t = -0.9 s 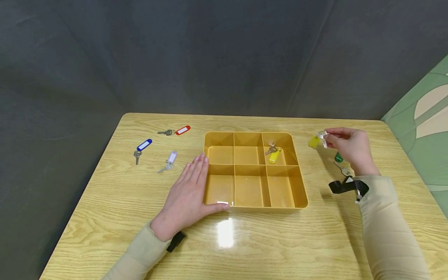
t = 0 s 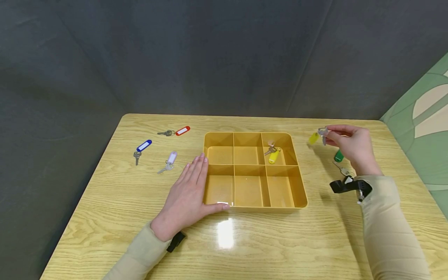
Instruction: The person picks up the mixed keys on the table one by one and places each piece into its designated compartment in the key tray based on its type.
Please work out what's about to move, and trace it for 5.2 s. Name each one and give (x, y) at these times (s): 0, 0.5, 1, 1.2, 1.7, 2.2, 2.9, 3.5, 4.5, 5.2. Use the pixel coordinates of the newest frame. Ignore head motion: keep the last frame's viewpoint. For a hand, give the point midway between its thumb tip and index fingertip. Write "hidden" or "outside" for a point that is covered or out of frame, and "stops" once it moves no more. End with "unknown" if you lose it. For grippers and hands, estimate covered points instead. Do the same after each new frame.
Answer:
key with yellow tag: (318, 136) (317, 134) (318, 132) (317, 132) (315, 132) (314, 130) (310, 130) (307, 128) (297, 133) (290, 139)
right hand: (332, 129) (330, 129) (330, 127) (330, 127) (329, 124) (327, 123) (323, 122) (318, 122) (308, 127) (301, 133)

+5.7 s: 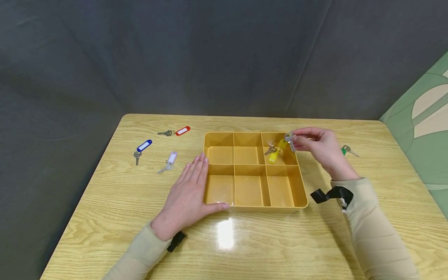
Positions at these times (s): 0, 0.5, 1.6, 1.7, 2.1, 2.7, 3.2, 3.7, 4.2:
key with yellow tag: (286, 142) (282, 143) (273, 156) stops
right hand: (298, 135) (295, 136) (299, 132) (299, 132) (303, 132) (312, 134) (328, 135) (347, 139) (358, 144)

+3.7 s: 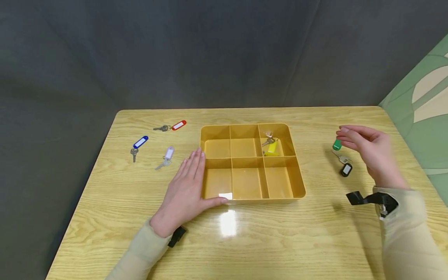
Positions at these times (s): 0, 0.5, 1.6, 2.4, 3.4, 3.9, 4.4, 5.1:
right hand: (345, 129) (356, 134) (355, 148) (351, 154) (348, 159) (347, 160) (348, 159) (350, 156)

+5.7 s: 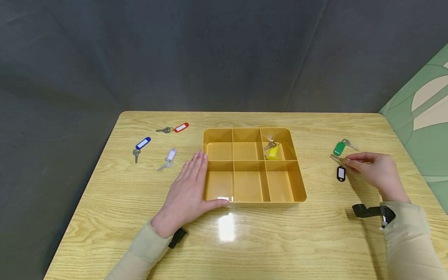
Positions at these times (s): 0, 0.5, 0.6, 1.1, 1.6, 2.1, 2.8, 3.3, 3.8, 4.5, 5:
key with black tag: (341, 167) (340, 165) (340, 164) (339, 161) (336, 154) (335, 152) (334, 151) (332, 149) (329, 149) (327, 149) (323, 148)
right hand: (350, 159) (348, 157) (348, 157) (348, 155) (347, 151) (348, 149) (347, 147) (344, 146) (342, 144) (340, 144) (337, 145)

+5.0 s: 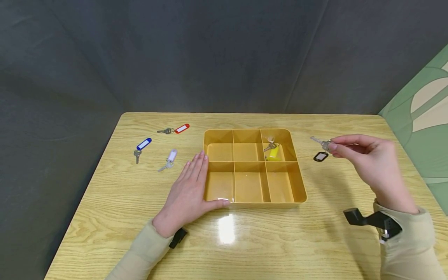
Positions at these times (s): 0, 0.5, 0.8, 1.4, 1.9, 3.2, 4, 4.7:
key with black tag: (323, 149) (320, 150) (317, 151) (313, 155) (309, 157) (298, 166) (293, 172) (290, 177)
right hand: (337, 145) (334, 146) (332, 147) (327, 150) (324, 153) (311, 161) (305, 166) (303, 169)

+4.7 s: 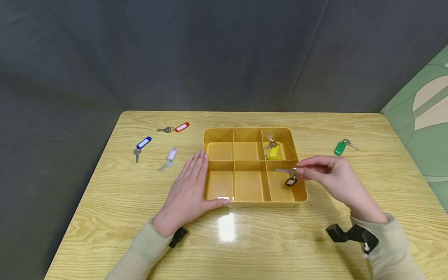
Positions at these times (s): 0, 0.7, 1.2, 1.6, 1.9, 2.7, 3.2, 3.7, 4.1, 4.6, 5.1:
key with black tag: (290, 176) (281, 180) stops
right hand: (304, 168) (306, 164) (309, 161) (313, 158) (314, 157) (329, 150) (340, 145) (350, 142) (355, 140) (359, 138) (370, 135)

